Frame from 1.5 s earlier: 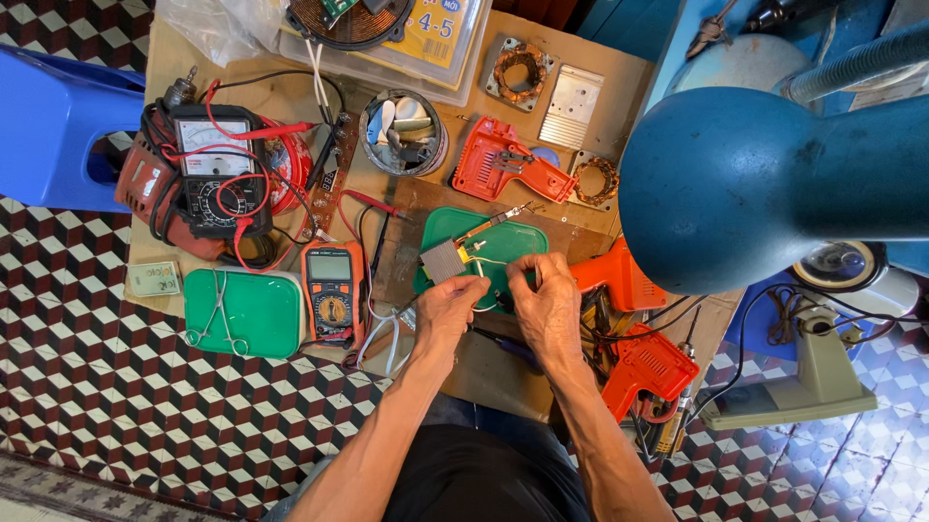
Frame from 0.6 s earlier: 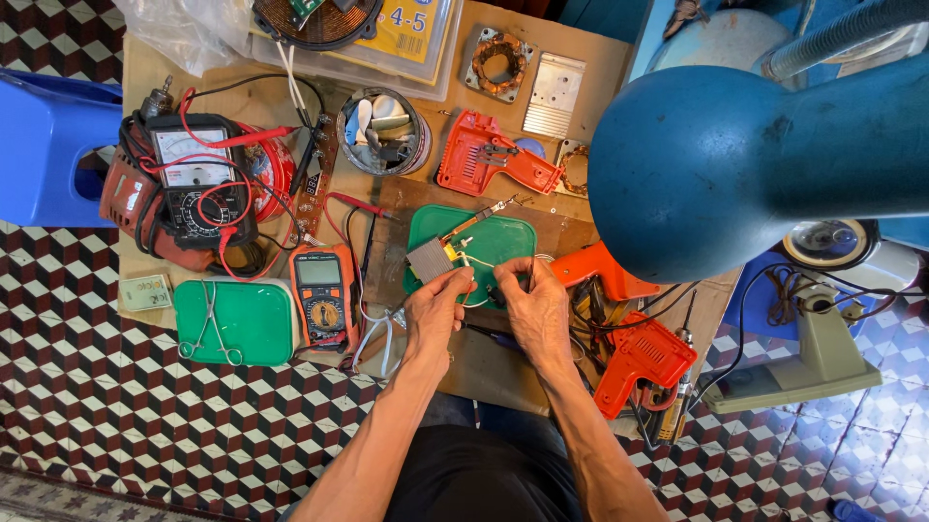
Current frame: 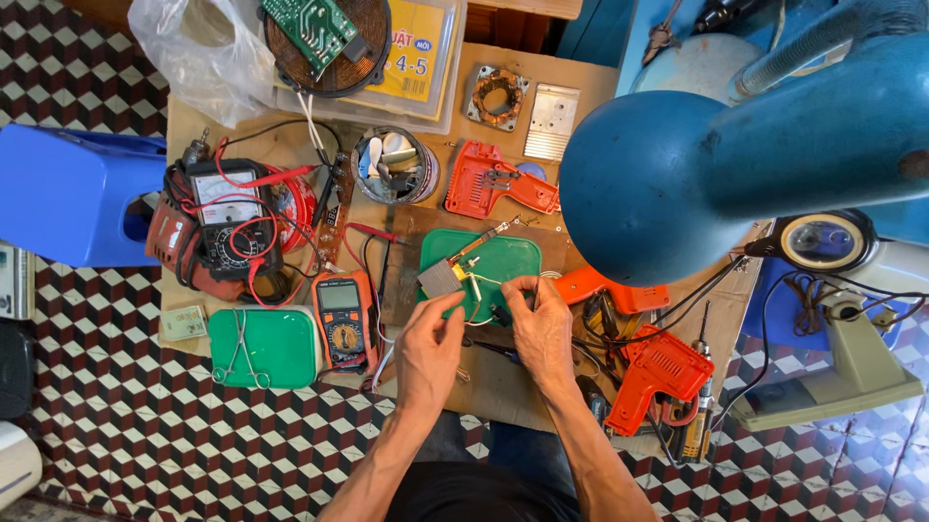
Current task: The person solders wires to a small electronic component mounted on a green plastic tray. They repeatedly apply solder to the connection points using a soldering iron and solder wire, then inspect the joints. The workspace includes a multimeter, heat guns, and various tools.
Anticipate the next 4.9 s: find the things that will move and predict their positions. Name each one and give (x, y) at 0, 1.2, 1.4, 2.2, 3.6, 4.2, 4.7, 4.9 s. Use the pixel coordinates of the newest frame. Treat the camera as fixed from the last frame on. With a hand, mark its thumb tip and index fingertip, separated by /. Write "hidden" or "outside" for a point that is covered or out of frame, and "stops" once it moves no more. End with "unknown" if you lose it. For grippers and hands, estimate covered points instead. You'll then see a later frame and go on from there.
soldering gun transformer assembly with metal tip and wires: (451, 270) (466, 250) stops
green-handled utility knife: hidden hidden hidden (521, 371) (492, 352) stops
left hand: (460, 312)/(458, 292) (488, 283)/(491, 280) (488, 283)/(492, 283) (476, 282)/(487, 265) (484, 282)/(491, 278) stops
right hand: (507, 288)/(510, 293) (488, 306)/(500, 279) (487, 305)/(497, 279) (546, 312)/(528, 300) (489, 303)/(494, 282) (484, 303)/(491, 281) (488, 295)/(489, 277) (486, 295)/(488, 276)

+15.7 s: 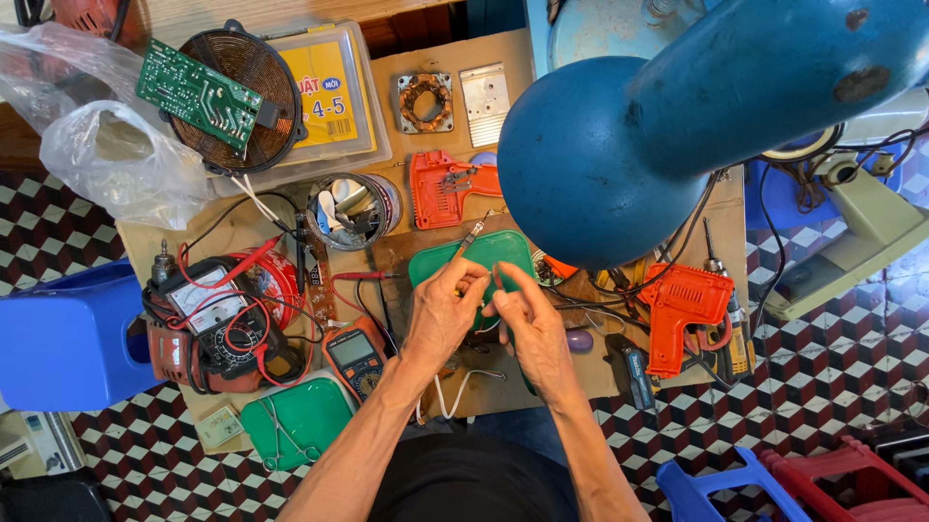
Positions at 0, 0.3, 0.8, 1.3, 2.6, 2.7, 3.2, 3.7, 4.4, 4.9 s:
green-handled utility knife: (514, 339) (513, 335) (518, 314) (524, 306) (508, 318) (509, 318) (517, 343) (517, 344) (527, 289) (514, 281)
right hand: (499, 297)/(500, 268) (491, 300)/(490, 271) (493, 300)/(493, 272) (498, 301)/(497, 274) (494, 304)/(498, 275) (493, 303)/(495, 275) (503, 295)/(492, 272) (509, 289)/(496, 266) (503, 276)/(529, 288) (510, 285)/(518, 288)

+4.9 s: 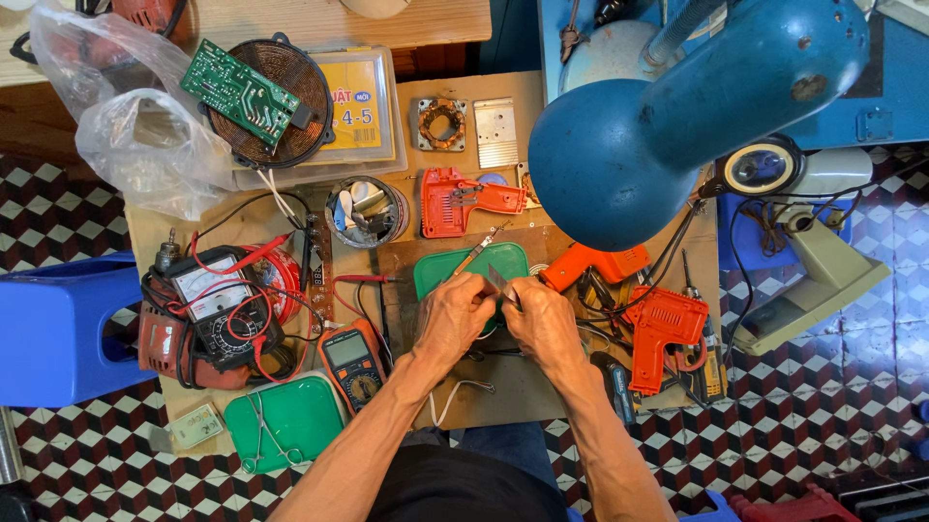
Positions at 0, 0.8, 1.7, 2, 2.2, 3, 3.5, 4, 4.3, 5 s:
green-handled utility knife: (512, 297) (546, 345) (532, 339) (531, 340) (529, 339) (526, 333) (515, 342) (517, 343) (524, 334) (524, 327)
right hand: (508, 300)/(516, 304) (534, 283)/(531, 300) (505, 299)/(503, 292) (507, 297)/(508, 281) (507, 297)/(508, 279) (500, 290)/(506, 273) (503, 290)/(517, 275) (506, 293)/(517, 280) (508, 305)/(518, 282) (507, 303)/(512, 274)

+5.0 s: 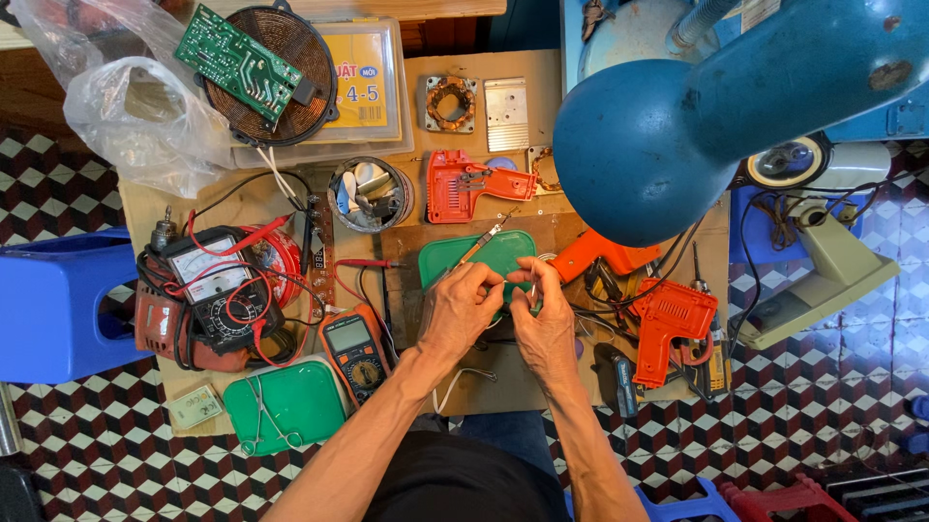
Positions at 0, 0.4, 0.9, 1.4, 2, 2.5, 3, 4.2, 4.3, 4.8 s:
soldering gun transformer assembly with metal tip and wires: (467, 257) (466, 258) (468, 256) (469, 255) (472, 254) (471, 254) (470, 255) (485, 242) stops
green-handled utility knife: (533, 319) (536, 342) (528, 339) (529, 339) (530, 335) (530, 333) (525, 336) (523, 328) stops
left hand: (500, 288)/(494, 283) (501, 285)/(498, 276) (500, 284)/(497, 277) (499, 281)/(498, 274) (500, 280)/(497, 264) (501, 281)/(496, 264) (501, 282)/(501, 270) (497, 263)/(498, 262) stops
right hand: (515, 293)/(522, 264) (529, 289)/(524, 280) (517, 279)/(508, 291) (518, 279)/(509, 289) (515, 290)/(509, 275) (514, 289)/(507, 273) (514, 281)/(509, 278) (499, 280)/(499, 278) stops

